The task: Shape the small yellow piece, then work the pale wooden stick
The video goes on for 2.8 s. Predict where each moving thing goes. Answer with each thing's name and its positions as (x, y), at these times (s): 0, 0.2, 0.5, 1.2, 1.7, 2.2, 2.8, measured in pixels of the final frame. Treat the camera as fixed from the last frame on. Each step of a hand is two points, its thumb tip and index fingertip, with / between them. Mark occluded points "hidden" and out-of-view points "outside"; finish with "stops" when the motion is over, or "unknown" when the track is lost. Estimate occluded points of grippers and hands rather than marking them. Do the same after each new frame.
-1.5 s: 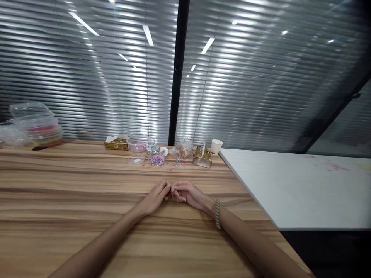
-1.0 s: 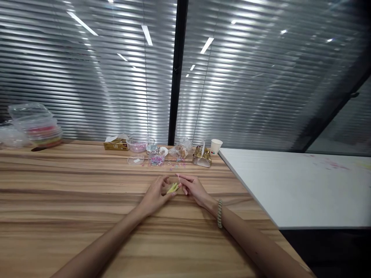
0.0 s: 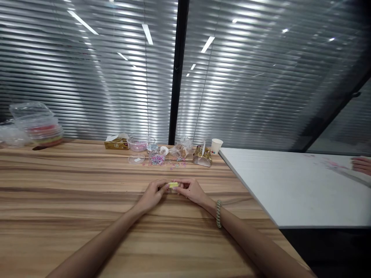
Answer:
small yellow piece: (173, 185) (173, 185) (172, 184) (173, 186) (166, 176) (165, 175) (169, 182)
left hand: (171, 185)/(175, 187) (170, 185)/(175, 185) (170, 184)/(173, 185) (172, 186)/(173, 183) (167, 177)/(167, 178) (166, 176)/(167, 181) (169, 183)/(168, 184)
right hand: (174, 189)/(171, 184) (174, 190)/(171, 186) (173, 189)/(173, 190) (169, 190)/(170, 192) (177, 181)/(179, 181) (179, 178)/(180, 175) (175, 179)/(174, 171)

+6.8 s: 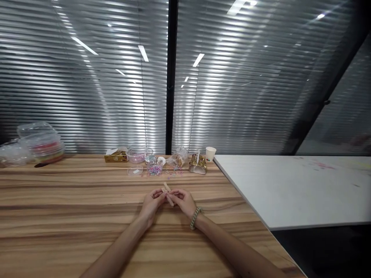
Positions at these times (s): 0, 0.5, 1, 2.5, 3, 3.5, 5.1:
left hand: (168, 193)/(167, 191) (166, 190)/(164, 188) (166, 190)/(163, 188) (171, 193)/(170, 193) (168, 191)/(167, 191) (166, 191)/(165, 191) (171, 174)/(172, 176)
right hand: (169, 196)/(169, 196) (169, 196)/(171, 194) (168, 200)/(169, 192) (169, 197)/(168, 196) (167, 198)/(164, 194) (166, 203)/(161, 194) unknown

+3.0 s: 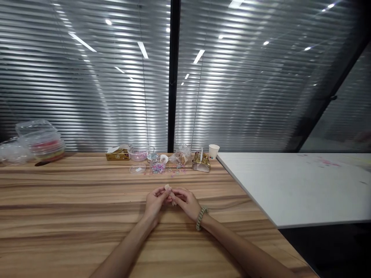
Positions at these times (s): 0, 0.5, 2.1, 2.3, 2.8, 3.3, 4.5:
pale wooden sticks: (170, 194) (169, 192) hidden (181, 184) (180, 185) (177, 186) (175, 189)
left hand: (173, 189)/(171, 189) (171, 189)/(170, 189) (174, 172)/(175, 174) (173, 174)/(175, 176) (174, 188)/(174, 191) (173, 196)/(171, 196) (171, 197)/(170, 194)

